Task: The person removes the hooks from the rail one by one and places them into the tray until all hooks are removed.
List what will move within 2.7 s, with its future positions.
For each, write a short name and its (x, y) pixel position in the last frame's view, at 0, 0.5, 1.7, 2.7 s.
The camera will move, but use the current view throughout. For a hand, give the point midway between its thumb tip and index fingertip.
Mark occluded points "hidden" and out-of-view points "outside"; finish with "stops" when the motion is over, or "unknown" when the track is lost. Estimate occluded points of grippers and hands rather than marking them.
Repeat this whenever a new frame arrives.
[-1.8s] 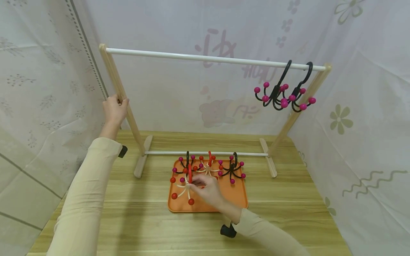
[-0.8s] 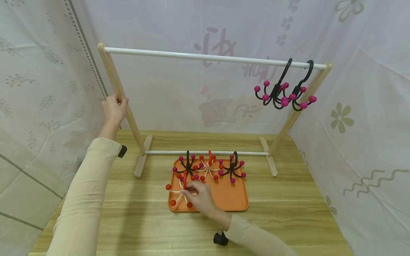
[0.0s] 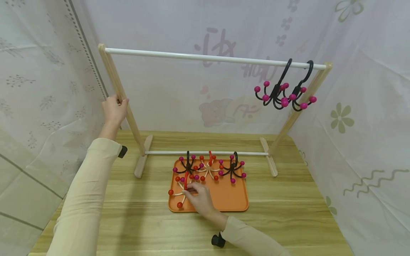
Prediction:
right hand: (178, 192) (179, 189) (272, 85) unknown

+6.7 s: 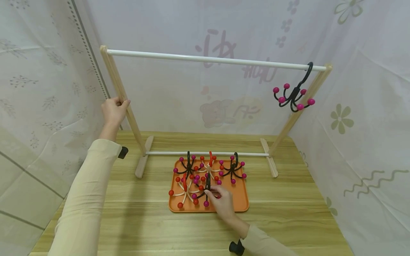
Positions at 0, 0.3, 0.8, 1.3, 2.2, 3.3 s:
right hand: (201, 192) (201, 192) (205, 187) (242, 141) (300, 79) unknown

